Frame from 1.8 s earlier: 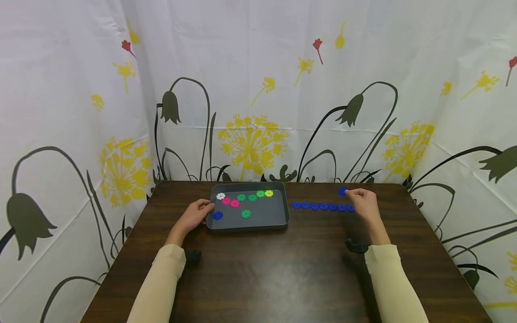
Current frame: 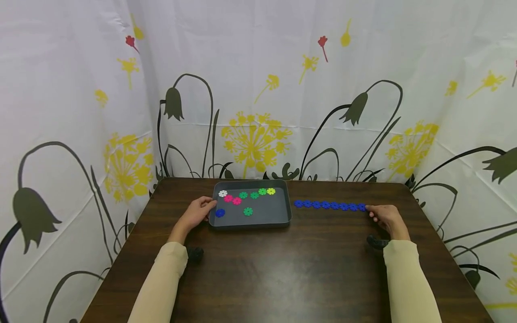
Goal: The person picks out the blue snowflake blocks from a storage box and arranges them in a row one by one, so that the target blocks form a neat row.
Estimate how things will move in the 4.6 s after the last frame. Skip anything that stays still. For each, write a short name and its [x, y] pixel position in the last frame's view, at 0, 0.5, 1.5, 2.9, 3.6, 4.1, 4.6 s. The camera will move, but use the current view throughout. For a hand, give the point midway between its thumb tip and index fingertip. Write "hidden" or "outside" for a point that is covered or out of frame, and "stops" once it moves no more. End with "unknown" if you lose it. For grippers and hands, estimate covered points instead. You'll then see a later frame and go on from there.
right hand: [354, 208] [358, 206] [287, 187] [214, 210] stops

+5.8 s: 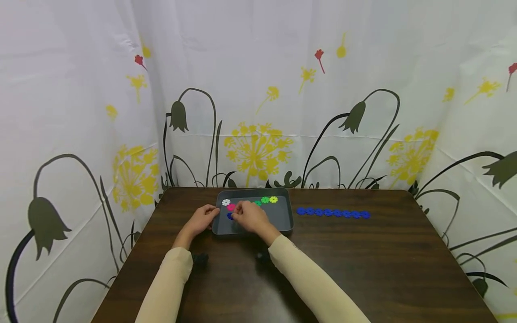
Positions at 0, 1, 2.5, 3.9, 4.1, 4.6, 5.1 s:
blue snowflake block: [230, 215] [256, 209] [314, 200] [366, 207] [372, 208] [377, 214] [375, 214]
right hand: [225, 214] [249, 206] [307, 196] [359, 205] [364, 207] [367, 215] [367, 214]

